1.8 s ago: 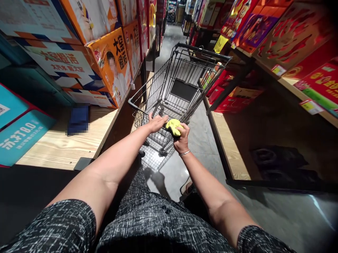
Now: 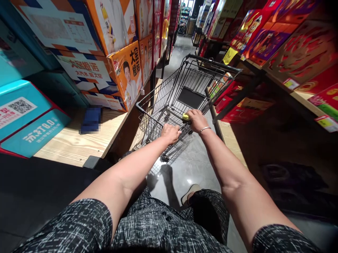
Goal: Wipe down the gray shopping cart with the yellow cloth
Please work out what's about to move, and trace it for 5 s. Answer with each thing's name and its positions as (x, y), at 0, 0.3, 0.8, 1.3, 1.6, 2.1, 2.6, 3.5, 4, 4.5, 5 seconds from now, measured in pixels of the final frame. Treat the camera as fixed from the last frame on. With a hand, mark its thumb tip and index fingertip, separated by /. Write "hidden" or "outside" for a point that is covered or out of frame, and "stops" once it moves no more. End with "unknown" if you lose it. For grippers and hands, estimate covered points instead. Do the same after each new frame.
gray wire shopping cart: (178, 104) (178, 106) (189, 113) (204, 123) (205, 124) (200, 124) (196, 123) (196, 123) (194, 121) (196, 122) (197, 122)
yellow cloth: (186, 117) (184, 120) (186, 125) (202, 128) (226, 131) (176, 135) (168, 145) (182, 140) (174, 146) (197, 131) (171, 129)
left hand: (181, 131)/(177, 131) (180, 133)/(177, 134) (174, 135)/(172, 135) (170, 131)/(169, 132) (170, 131)/(172, 128) (170, 124)/(171, 128) (170, 129)/(166, 134) (175, 119)/(174, 128) (167, 117)/(168, 125) (161, 129)/(169, 123) (158, 128)/(168, 124)
right hand: (191, 120)/(184, 115) (188, 122)/(184, 119) (191, 133)/(185, 123) (207, 137)/(200, 126) (223, 141)/(224, 126) (176, 142)/(170, 137) (172, 150)/(167, 148) (185, 142)/(181, 140) (175, 150)/(171, 149) (199, 135)/(197, 131) (173, 136)/(169, 131)

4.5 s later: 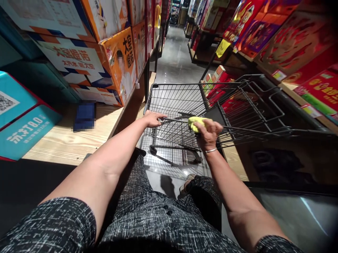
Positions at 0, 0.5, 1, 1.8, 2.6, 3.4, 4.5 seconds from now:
yellow cloth: (195, 124) (170, 123) (228, 123) (177, 142) hidden (198, 135) (196, 121)
left hand: (159, 124)/(167, 117) (156, 122)/(166, 118) (159, 122)/(165, 118) (170, 127)/(178, 120) (173, 126)/(181, 118) (169, 124)/(177, 118) (184, 129)/(192, 120)
right hand: (197, 128)/(195, 124) (172, 130)/(167, 125) (227, 132)/(225, 121) (181, 148)/(176, 145) unknown

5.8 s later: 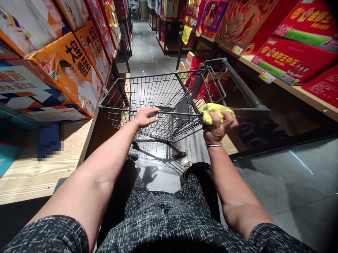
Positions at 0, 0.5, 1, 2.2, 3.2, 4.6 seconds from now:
yellow cloth: (215, 114) (170, 139) (220, 116) (209, 123) (245, 106) (205, 103)
left hand: (158, 119)/(160, 111) (157, 119)/(160, 113) (157, 118)/(159, 113) (188, 127)/(192, 113) (196, 128)/(197, 117) (171, 106)/(168, 106)
right hand: (205, 121)/(204, 116) (175, 144)/(168, 141) (213, 123)/(214, 118) (208, 128)/(205, 124) (249, 110)/(244, 104) (210, 116)/(204, 100)

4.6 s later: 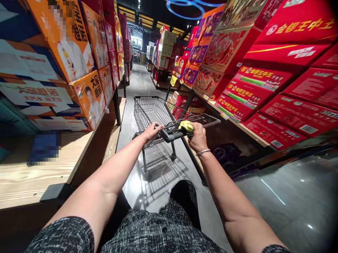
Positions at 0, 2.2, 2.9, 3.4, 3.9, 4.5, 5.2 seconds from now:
yellow cloth: (186, 126) (192, 116) (185, 122) (190, 120) (162, 135) (176, 131) (204, 130)
left hand: (163, 126)/(160, 127) (156, 126)/(154, 129) (155, 125)/(152, 129) (154, 125)/(152, 128) (151, 124)/(150, 127) (146, 122)/(148, 125) (143, 122)/(142, 118)
right hand: (189, 136)/(185, 124) (191, 122)/(193, 116) (186, 127)/(186, 124) (190, 125)/(189, 121) (168, 139)/(159, 137) (177, 142)/(173, 130) (206, 138)/(204, 127)

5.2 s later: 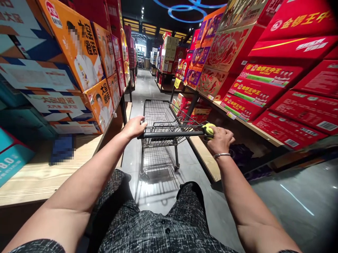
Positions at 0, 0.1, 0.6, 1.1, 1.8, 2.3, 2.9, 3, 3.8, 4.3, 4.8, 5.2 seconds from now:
gray wire shopping cart: (161, 126) (159, 126) (159, 125) (159, 124) (158, 124) (155, 124) (151, 122) (152, 122) (158, 123) (166, 130) (170, 138) (172, 140)
yellow cloth: (209, 130) (205, 129) (183, 128) (187, 131) (192, 134) (185, 124) (182, 129) (181, 122) (164, 123) (153, 124) (150, 140) (158, 132)
left hand: (148, 124)/(147, 120) (158, 131)/(156, 127) (153, 135)/(153, 131) (155, 135)/(155, 126) (159, 135)/(160, 128) (182, 144)/(179, 135) (177, 141)/(171, 137) (177, 142)/(171, 137) (164, 137)/(158, 134) (142, 125)/(144, 128) (138, 123)/(135, 127) (132, 119)/(133, 121)
right hand: (211, 138)/(209, 128) (205, 137)/(205, 126) (189, 137)/(182, 126) unknown

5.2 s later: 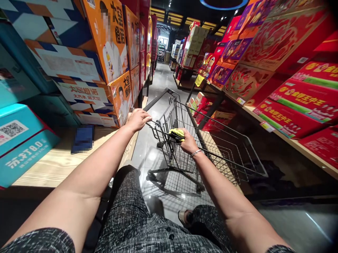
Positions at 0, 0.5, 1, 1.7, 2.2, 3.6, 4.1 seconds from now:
gray wire shopping cart: (193, 148) (190, 157) (183, 157) (180, 149) (181, 149) stops
yellow cloth: (176, 135) (166, 123) (172, 130) (165, 140) (160, 110) (179, 110) (178, 142)
left hand: (151, 118)/(152, 119) (156, 119)/(151, 109) (163, 129)/(156, 115) (158, 129)/(154, 113) (157, 129)/(155, 113) (158, 128)/(157, 114) (160, 129)/(158, 115)
right hand: (180, 141)/(175, 131) (162, 127)/(166, 120) (173, 135)/(171, 129) (167, 143)/(163, 142) (161, 114)/(157, 110) (181, 114)/(178, 109) (182, 144)/(177, 142)

